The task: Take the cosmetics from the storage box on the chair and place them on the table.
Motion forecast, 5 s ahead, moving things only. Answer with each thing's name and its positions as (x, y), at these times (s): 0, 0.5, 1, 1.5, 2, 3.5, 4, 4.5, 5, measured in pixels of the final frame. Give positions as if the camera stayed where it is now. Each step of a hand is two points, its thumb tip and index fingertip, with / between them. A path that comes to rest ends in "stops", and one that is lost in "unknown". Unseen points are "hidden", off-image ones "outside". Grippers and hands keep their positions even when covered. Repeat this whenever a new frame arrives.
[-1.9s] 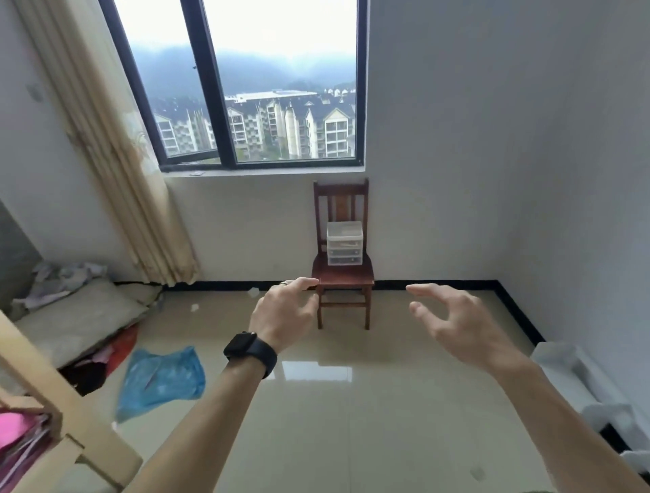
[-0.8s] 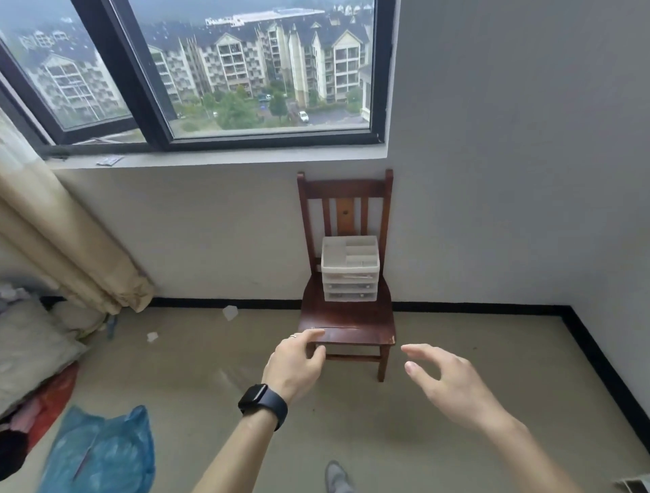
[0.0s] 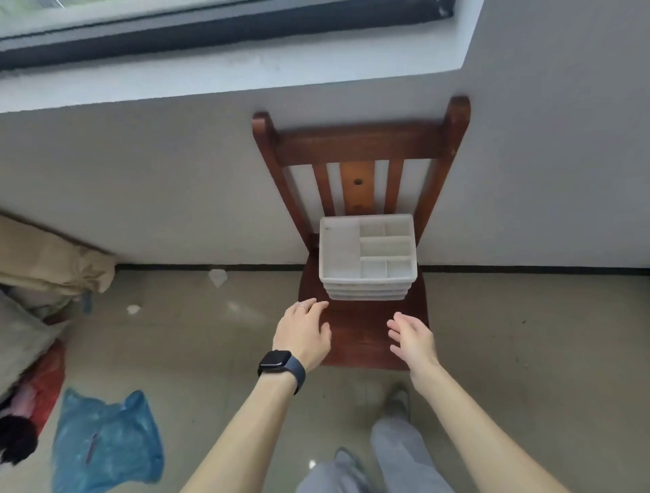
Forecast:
clear plastic drawer: (368, 296) (368, 296) (365, 294) (374, 298) (374, 310) (368, 312) stops
rounded pink compact: hidden hidden hidden hidden (369, 286) (369, 286) (368, 288) (366, 287) (350, 291)
square beige eyeshadow palette: hidden hidden hidden (385, 286) (385, 286) (381, 302) (380, 300) (380, 298) (391, 293)
left hand: (325, 320)/(325, 298) (335, 284)/(338, 263) (339, 284)/(338, 262) (341, 285)/(337, 259) (341, 286)/(336, 260) (359, 316)/(371, 289) (362, 305)/(364, 293) (367, 300)/(365, 295) (347, 305)/(349, 290)
right hand: (395, 317)/(390, 319) (402, 281)/(370, 283) (401, 278)/(369, 281) (369, 296)/(368, 299) (374, 322)/(373, 323) (380, 322)/(396, 311) (377, 320)/(394, 304) (384, 317)/(386, 298) (406, 307)/(411, 301)

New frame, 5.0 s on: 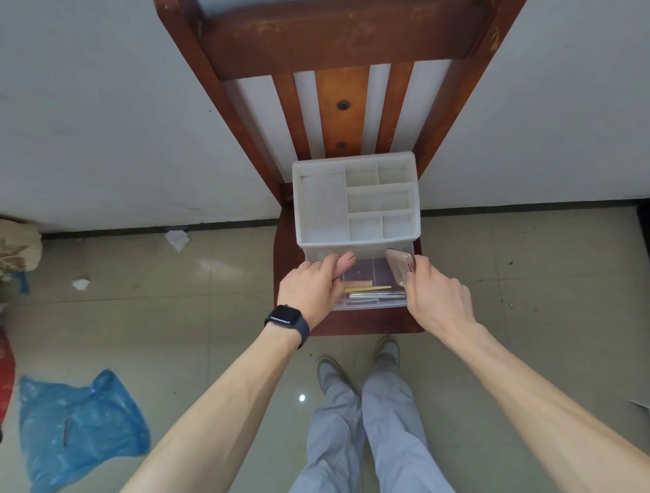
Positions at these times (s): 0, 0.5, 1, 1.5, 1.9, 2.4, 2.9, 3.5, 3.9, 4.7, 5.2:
rounded pink compact: (343, 264) (269, 300) outside hidden hidden hidden hidden hidden hidden hidden hidden
square beige eyeshadow palette: (400, 266) (446, 313) (407, 412) hidden hidden hidden hidden hidden hidden hidden hidden
left hand: (337, 277)/(338, 258) (284, 301)/(277, 278) (209, 442)/(190, 424) unknown
right hand: (411, 274)/(416, 265) (463, 299)/(457, 295) (400, 306)/(393, 299) unknown

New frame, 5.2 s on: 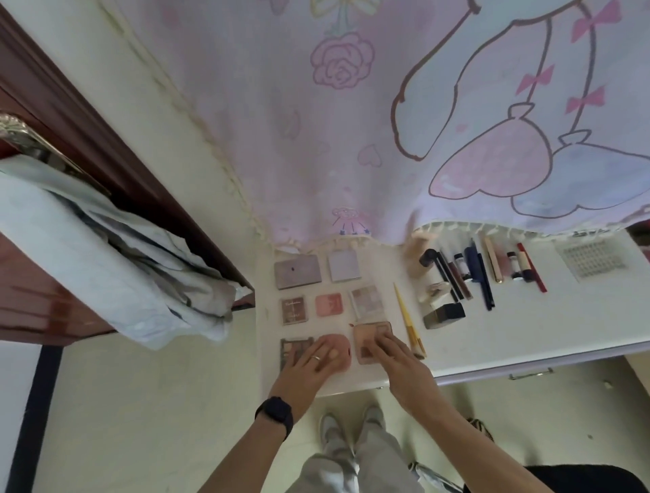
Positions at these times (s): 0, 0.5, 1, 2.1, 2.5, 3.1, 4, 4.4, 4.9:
left hand: (296, 386)/(335, 353) (286, 413)/(321, 370) (348, 361)/(369, 343) unknown
right hand: (402, 397)/(376, 357) (381, 401)/(372, 362) (439, 401)/(431, 378) unknown

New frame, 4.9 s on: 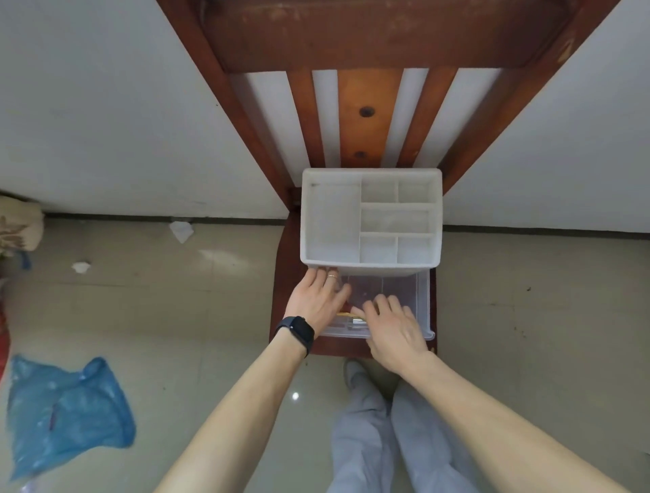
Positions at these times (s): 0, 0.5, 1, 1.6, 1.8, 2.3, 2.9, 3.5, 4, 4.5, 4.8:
small clear square makeup case: hidden hidden hidden (265, 409) outside hidden hidden hidden hidden hidden hidden
silver makeup pencil and pink tube bunch: (359, 321) (362, 323) (368, 326) (429, 343) (403, 389) outside hidden hidden hidden hidden hidden
left hand: (327, 307)/(336, 296) (332, 296)/(332, 291) (316, 311)/(328, 283) (261, 385)/(264, 353) outside/(199, 461) unknown
right hand: (375, 337)/(369, 314) (356, 336)/(374, 319) (366, 342)/(383, 324) (407, 311)/(387, 327) (373, 375)/(349, 385) outside unknown

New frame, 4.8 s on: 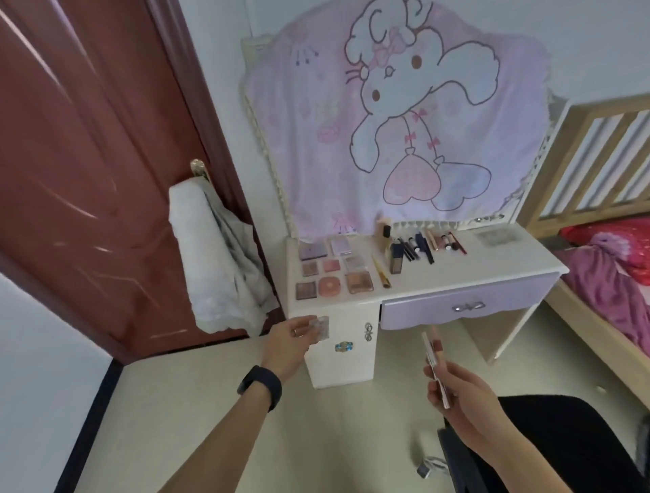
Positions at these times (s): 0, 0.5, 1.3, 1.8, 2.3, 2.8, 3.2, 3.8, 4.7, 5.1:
small clear square makeup case: (319, 328) (339, 240) (357, 234) (357, 238) (358, 237) (356, 225) (354, 214) hidden hidden hidden
silver makeup pencil and pink tube bunch: (437, 366) (425, 283) (431, 241) (424, 241) (425, 239) (426, 244) (426, 244) hidden hidden hidden
left hand: (319, 327)/(315, 319) (347, 245)/(345, 243) (355, 244)/(358, 243) (353, 248)/(361, 245) (353, 244)/(361, 243) (362, 226)/(367, 228) (409, 222)/(417, 224) outside unknown
right hand: (434, 371)/(423, 369) (422, 278)/(416, 279) (431, 240)/(431, 244) (425, 240)/(427, 241) (423, 237)/(424, 239) (438, 237)/(441, 236) (458, 257)/(462, 252) outside unknown

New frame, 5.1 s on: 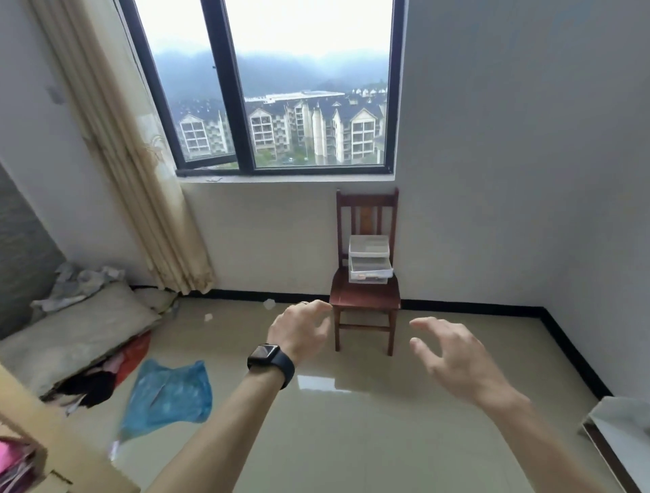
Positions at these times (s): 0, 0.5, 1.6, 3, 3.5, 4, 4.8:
yellow makeup brush: hidden hidden (367, 245) (367, 250) (397, 277) (391, 288) (388, 270)
left hand: (328, 316)/(333, 306) (346, 254)/(349, 250) (352, 251)/(352, 251) (352, 270)/(350, 261) (376, 255)/(373, 248) (373, 259)/(373, 250) (358, 258)/(358, 250)
right hand: (413, 340)/(409, 323) (400, 255)/(396, 251) (382, 249)/(381, 250) (370, 253)/(370, 256) (398, 278)/(398, 279) (391, 289)/(392, 291) (381, 271)/(383, 275)

